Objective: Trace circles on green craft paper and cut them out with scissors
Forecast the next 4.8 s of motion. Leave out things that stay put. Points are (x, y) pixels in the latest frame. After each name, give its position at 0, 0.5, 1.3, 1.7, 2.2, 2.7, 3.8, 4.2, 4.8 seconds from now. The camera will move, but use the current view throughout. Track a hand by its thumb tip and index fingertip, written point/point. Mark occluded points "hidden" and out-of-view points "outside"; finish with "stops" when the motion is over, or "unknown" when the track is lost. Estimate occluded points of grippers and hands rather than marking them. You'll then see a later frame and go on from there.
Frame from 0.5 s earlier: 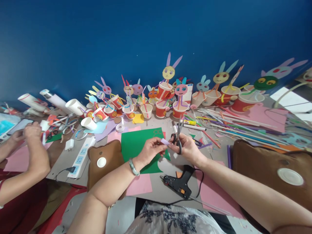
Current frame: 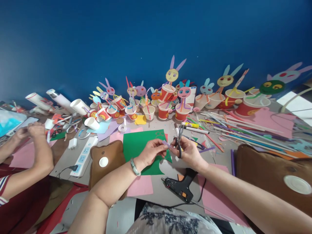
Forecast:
black-handled scissors: (178, 141) (179, 140) (173, 154) stops
small purple paper piece: (166, 144) (161, 139) (150, 132) (151, 132) (152, 132) (154, 135) (151, 133) stops
left hand: (168, 145)/(166, 146) (163, 140)/(161, 143) (152, 132)/(151, 135) (152, 133)/(153, 137) (152, 133)/(152, 136) (154, 135)/(155, 138) (152, 134)/(152, 137) stops
right hand: (167, 148)/(173, 145) (170, 147)/(173, 146) (177, 165)/(176, 167) stops

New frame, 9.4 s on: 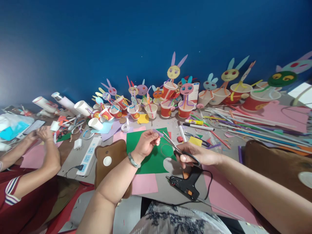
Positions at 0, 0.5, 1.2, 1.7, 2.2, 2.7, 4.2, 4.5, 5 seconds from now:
black-handled scissors: (178, 151) (178, 151) (178, 149) (177, 148) (184, 135) stops
small purple paper piece: (158, 133) (163, 137) (162, 135) (162, 136) (169, 142) (170, 144) (172, 145) stops
left hand: (159, 134)/(158, 137) (163, 137)/(162, 141) (162, 136)/(160, 140) (165, 138)/(161, 142) (171, 143)/(166, 145) (173, 145)/(167, 148) (172, 147)/(171, 144) stops
right hand: (181, 159)/(184, 163) (181, 158)/(183, 163) (178, 154)/(185, 159) (178, 154)/(184, 159) (172, 147)/(176, 142) (172, 146)/(177, 143) (175, 147)/(176, 145) stops

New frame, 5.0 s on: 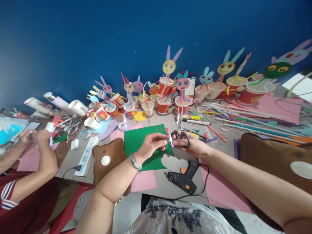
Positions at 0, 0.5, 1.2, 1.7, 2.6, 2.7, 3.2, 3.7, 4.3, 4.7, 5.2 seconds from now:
left hand: (167, 142)/(168, 139) (168, 144)/(165, 139) (168, 144)/(169, 139) (169, 145)/(167, 142) (169, 144)/(169, 139) (168, 144)/(169, 139) (170, 145)/(167, 136) (170, 141)/(165, 143) (169, 140)/(165, 142) (169, 140)/(164, 142) (169, 146)/(165, 145)

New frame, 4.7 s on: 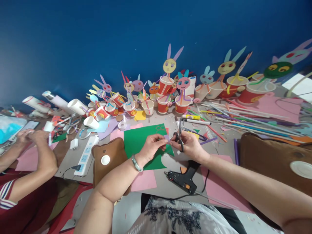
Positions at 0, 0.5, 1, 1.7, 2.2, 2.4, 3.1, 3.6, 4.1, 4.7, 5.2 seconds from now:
black-handled scissors: (179, 135) (179, 132) (179, 132) (180, 132) (182, 133) (184, 134) (184, 136) (183, 141) (184, 133) (185, 134) (187, 134)
small purple paper piece: (167, 138) (168, 143) (168, 143) (169, 142) (169, 142) (169, 142) (171, 143) (172, 143) (170, 139) (171, 143) (172, 143)
left hand: (170, 140)/(164, 142) (169, 146)/(165, 145) (171, 143)/(164, 142) (170, 141)/(165, 140) (168, 140)/(166, 140) (168, 141)/(166, 141) (168, 141)/(168, 142) (171, 143)/(169, 143) (171, 140)/(166, 142) (174, 143)/(169, 146) (173, 144)/(170, 146)
right hand: (168, 143)/(173, 140) (168, 142)/(174, 138) (169, 141)/(171, 141) (170, 141)/(172, 141) (171, 141)/(173, 141) (171, 142)/(173, 142) (174, 142)/(174, 141) (174, 141)/(174, 142) (172, 140)/(171, 135) (170, 141)/(173, 137) (171, 143)/(173, 137)

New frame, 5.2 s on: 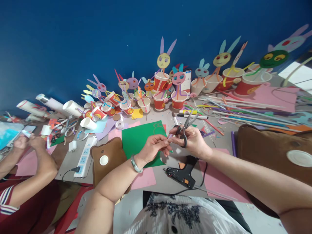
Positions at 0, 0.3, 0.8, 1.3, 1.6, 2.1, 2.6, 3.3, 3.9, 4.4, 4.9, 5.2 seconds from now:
black-handled scissors: (184, 129) (185, 130) (184, 130) (184, 128) (180, 134) (180, 132) (180, 132) (183, 129) (179, 131) stops
small purple paper piece: (169, 139) (170, 140) (170, 141) (169, 139) (169, 140) (167, 139) (168, 139) (169, 139) (167, 140) (164, 137) (164, 136) (165, 138)

